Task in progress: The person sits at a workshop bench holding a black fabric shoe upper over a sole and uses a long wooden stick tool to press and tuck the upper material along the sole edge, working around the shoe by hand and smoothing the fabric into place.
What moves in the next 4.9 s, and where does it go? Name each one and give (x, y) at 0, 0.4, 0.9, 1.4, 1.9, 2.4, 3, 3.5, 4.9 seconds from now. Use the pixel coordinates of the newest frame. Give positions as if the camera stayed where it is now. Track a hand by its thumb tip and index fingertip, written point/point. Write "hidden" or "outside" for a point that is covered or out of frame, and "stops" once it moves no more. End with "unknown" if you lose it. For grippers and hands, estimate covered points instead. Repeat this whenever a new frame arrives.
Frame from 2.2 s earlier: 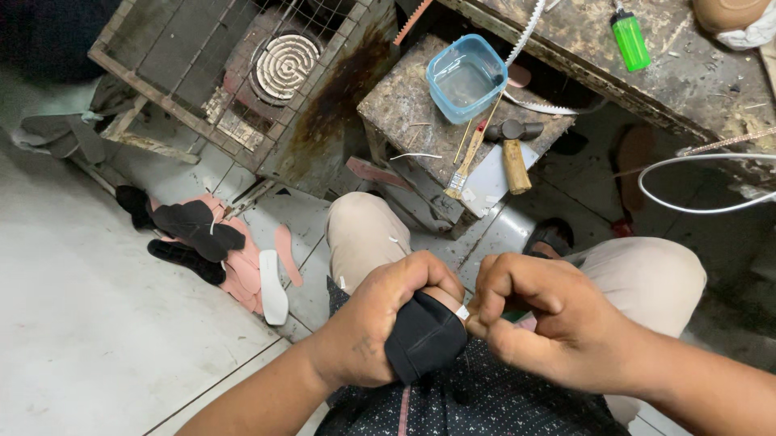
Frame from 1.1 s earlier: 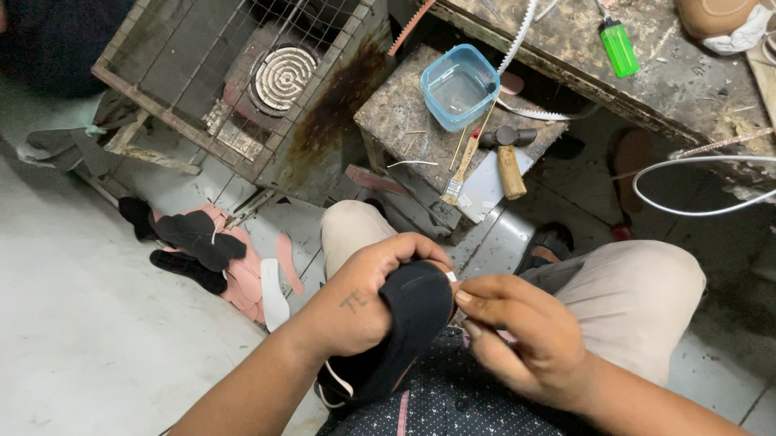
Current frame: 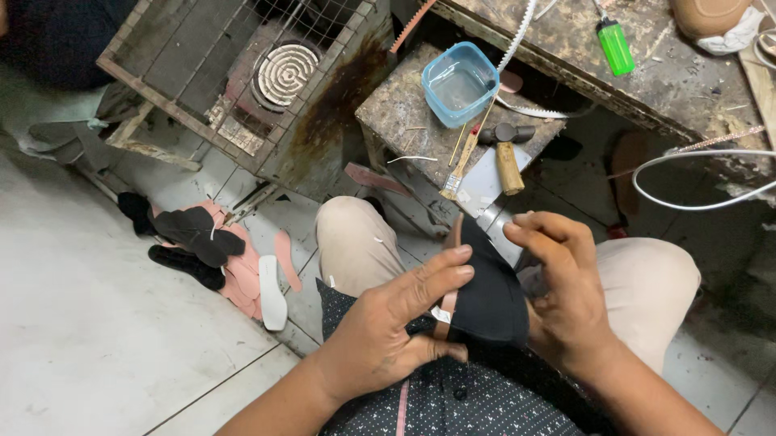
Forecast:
black fabric shoe with tan sole: (480, 291) (452, 269) (438, 255) (437, 255) (436, 250) (444, 265) (437, 251) (435, 248) (448, 247)
left hand: (462, 363)/(471, 272) (449, 332)/(460, 273) (442, 328)/(465, 277) (437, 320)/(463, 273) (437, 319)/(464, 274) (435, 315)/(444, 258) (444, 315)/(459, 265) (432, 311)/(445, 254) (441, 296)/(426, 213)
right hand: (500, 284)/(515, 245) (498, 300)/(498, 245) (478, 305)/(464, 255) (471, 301)/(459, 256) (469, 311)/(458, 256) (514, 271)/(504, 264) (475, 308)/(476, 281) (459, 348)/(465, 282) (456, 327)/(478, 251)

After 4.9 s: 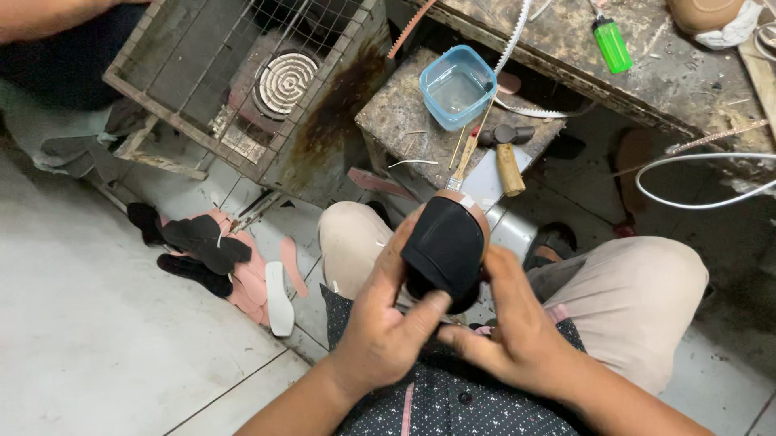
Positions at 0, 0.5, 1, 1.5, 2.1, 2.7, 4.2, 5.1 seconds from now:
black fabric shoe with tan sole: (446, 251) (440, 291) (425, 286) (423, 292) (415, 284) (420, 286) (444, 258) (434, 274)
left hand: (439, 299)/(422, 217) (434, 305)/(433, 240) (439, 296)/(441, 281) (434, 306)/(449, 288) (459, 309)/(461, 287) (466, 308)/(469, 294) (469, 269)/(479, 259) (479, 295)/(486, 286)
right hand: (456, 330)/(477, 254) (486, 330)/(501, 263) (458, 335)/(471, 267) (465, 336)/(474, 259) (493, 302)/(479, 292) (497, 314)/(491, 306) (500, 280)/(489, 271) (499, 294)/(497, 295)

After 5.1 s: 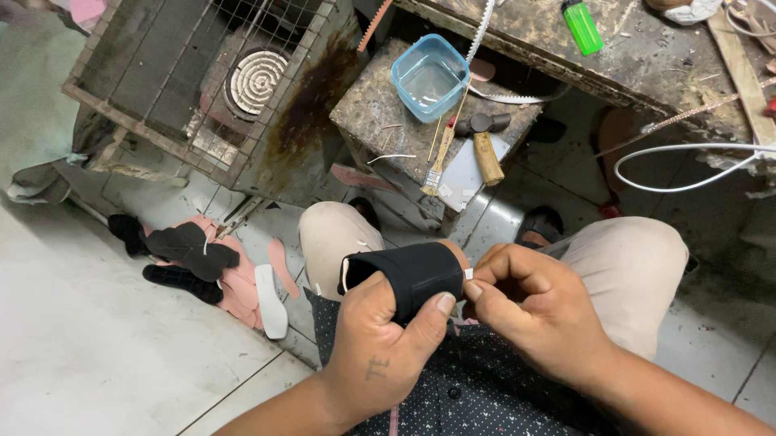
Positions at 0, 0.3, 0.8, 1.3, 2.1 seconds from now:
black fabric shoe with tan sole: (407, 275) (427, 251) (458, 344) (467, 290) (492, 305)
left hand: (449, 296)/(456, 286) (430, 287)/(450, 256) (391, 258)/(441, 260) (449, 255)/(466, 238) (478, 277)/(456, 265)
right hand: (476, 290)/(474, 291) (446, 338)/(484, 220) (466, 340)/(436, 295) (510, 303)/(509, 258) (496, 352)/(491, 314)

